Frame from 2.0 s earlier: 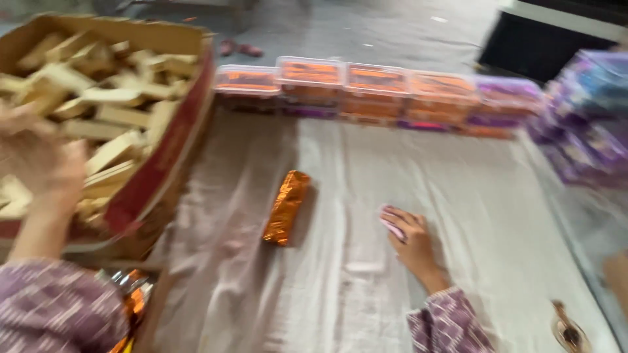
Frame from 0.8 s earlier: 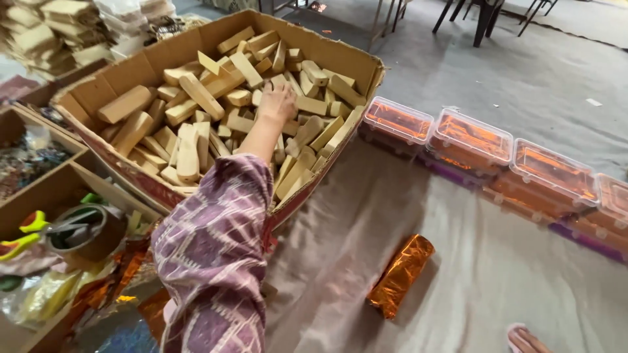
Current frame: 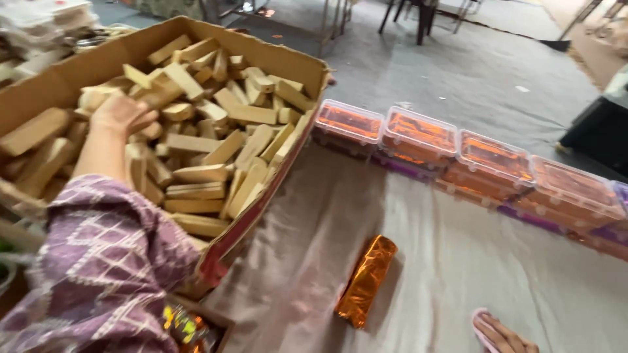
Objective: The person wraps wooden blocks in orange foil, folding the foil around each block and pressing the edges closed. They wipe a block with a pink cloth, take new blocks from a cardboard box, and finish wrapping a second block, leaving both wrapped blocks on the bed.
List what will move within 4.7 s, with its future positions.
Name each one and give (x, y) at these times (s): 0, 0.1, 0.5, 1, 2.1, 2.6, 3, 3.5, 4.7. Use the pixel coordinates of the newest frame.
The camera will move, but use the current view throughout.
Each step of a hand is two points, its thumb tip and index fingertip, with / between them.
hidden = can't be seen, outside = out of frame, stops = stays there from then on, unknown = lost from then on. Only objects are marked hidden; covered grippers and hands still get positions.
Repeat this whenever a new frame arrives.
pink cloth: (485, 328) (487, 332) (500, 338) outside outside outside outside outside outside
wooden block: hidden hidden (188, 131) (511, 325) outside outside outside outside outside
left hand: (139, 105)/(143, 92) (140, 118)/(148, 110) (162, 133)/(175, 122) (517, 342)/(519, 309) outside outside outside outside outside
right hand: (490, 338)/(478, 323) (492, 341)/(480, 325) outside/(493, 330) outside outside outside outside outside outside

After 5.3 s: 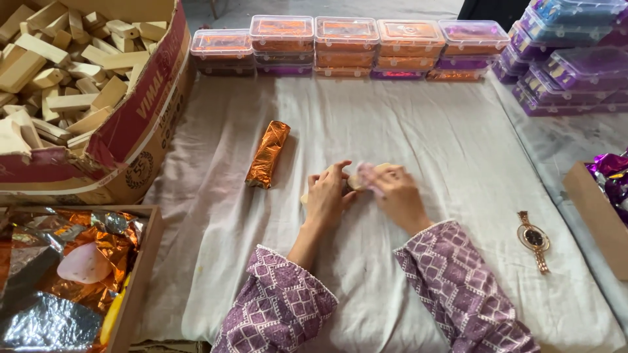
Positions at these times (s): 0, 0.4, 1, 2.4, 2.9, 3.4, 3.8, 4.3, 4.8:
pink cloth: (368, 176) (357, 182) (381, 168) stops

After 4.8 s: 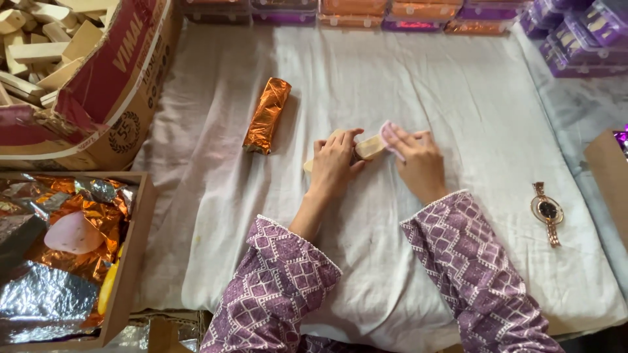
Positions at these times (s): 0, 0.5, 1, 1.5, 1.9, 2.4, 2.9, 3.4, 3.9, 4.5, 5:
pink cloth: (391, 138) (383, 142) (379, 142) (370, 150) (374, 146) (373, 142) (364, 152) (364, 151) (363, 153) (375, 144) (381, 137)
wooden block: (373, 146) (374, 145) (378, 142) (384, 139) (380, 140) (378, 139) (378, 139) (379, 137) (379, 137) (375, 140) (370, 144)
left hand: (366, 164)/(361, 131) (366, 164)/(359, 132) (366, 164)/(359, 136) (365, 161)/(356, 143) (367, 161)/(355, 141) (360, 157)/(356, 142) (349, 156)/(356, 130) (356, 156)/(357, 128) stops
right hand: (394, 154)/(381, 135) (389, 157)/(377, 140) (385, 158)/(375, 141) (378, 160)/(365, 142) (383, 159)/(371, 141) (383, 157)/(370, 135) (375, 160)/(363, 143) (377, 162)/(361, 145) (377, 161)/(361, 145) (382, 156)/(367, 139) (387, 153)/(373, 133)

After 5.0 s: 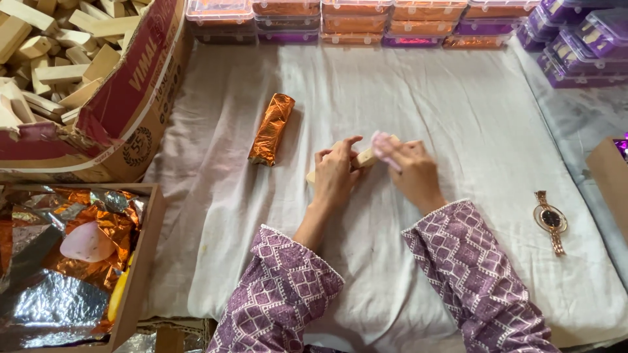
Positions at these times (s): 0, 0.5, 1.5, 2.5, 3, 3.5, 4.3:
pink cloth: (384, 147) (404, 162) (394, 183) (397, 181) (416, 157) (411, 131) (404, 155)
wooden block: (373, 154) (397, 139) (378, 137) (381, 138) (396, 152) (411, 168) (377, 152)
left hand: (361, 168)/(359, 137) (384, 159)/(372, 133) (390, 174)/(356, 129) (394, 178)/(380, 133) (382, 163)/(371, 131) (410, 205)/(403, 151) (379, 161)/(357, 124)
right hand: (390, 162)/(376, 143) (419, 136)/(406, 123) (406, 145)/(384, 143) (399, 149)/(374, 147) (427, 138)/(412, 138) (432, 134)/(410, 123) (399, 147)/(389, 146)

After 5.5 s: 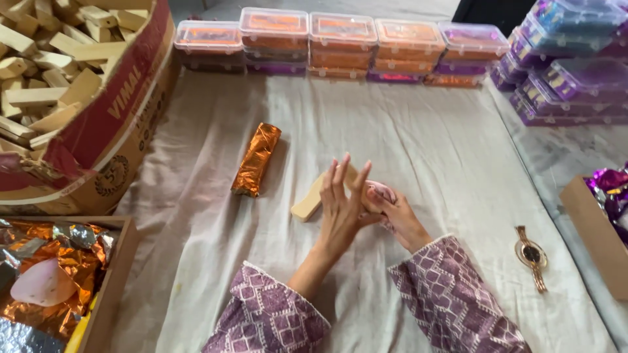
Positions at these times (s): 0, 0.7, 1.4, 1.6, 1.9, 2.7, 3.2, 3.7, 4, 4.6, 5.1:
pink cloth: (379, 197) (414, 171) (383, 210) (384, 209) (419, 191) (384, 202) (416, 172) (396, 200) (382, 197) (419, 173) (388, 204)
wooden block: (357, 183) (410, 211) (359, 181) (354, 188) (390, 198) (364, 178) (411, 203) (388, 190) (359, 186) (414, 209) (369, 185)
left hand: (384, 218)/(368, 165) (407, 243)/(410, 213) (376, 215)/(341, 161) (373, 215)/(332, 159) (369, 211)/(365, 188) (379, 214)/(345, 157) (393, 221)/(396, 201) (388, 227)/(373, 173) (381, 212)/(348, 164) (407, 242)/(412, 214) (379, 219)/(348, 163)
right hand: (374, 190)/(362, 181) (435, 170)/(414, 168) (379, 193)/(362, 181) (375, 198)/(364, 186) (416, 177)/(405, 176) (379, 189)/(364, 177) (428, 175)/(409, 168) (399, 184)/(382, 177) (381, 194)/(372, 181) (433, 176)/(419, 172) (382, 197)/(370, 184)

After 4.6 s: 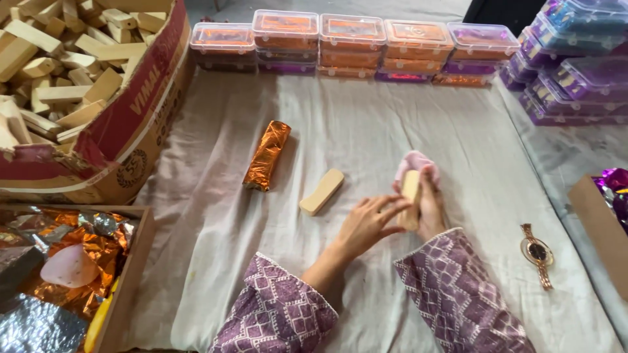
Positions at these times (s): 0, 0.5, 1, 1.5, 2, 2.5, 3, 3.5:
pink cloth: (416, 166) (386, 193) (411, 170) (380, 170) (382, 192) (412, 172) (384, 192) (408, 177)
wooden block: (410, 199) (368, 175) (397, 189) (394, 205) (361, 179) (397, 186) (370, 169) (388, 187)
left hand: (404, 230)/(409, 204) (376, 208)/(348, 154) (383, 201)/(380, 178) (402, 241)/(380, 171) (379, 211)/(346, 156) (383, 207)/(379, 187) (384, 205)/(363, 154) (374, 191)/(365, 168)
right hand: (429, 168)/(416, 165) (379, 186)/(368, 175) (417, 168)/(408, 162) (401, 174)/(380, 168) (375, 194)/(367, 174) (418, 168)/(406, 163) (386, 183)/(372, 177) (408, 175)/(402, 171)

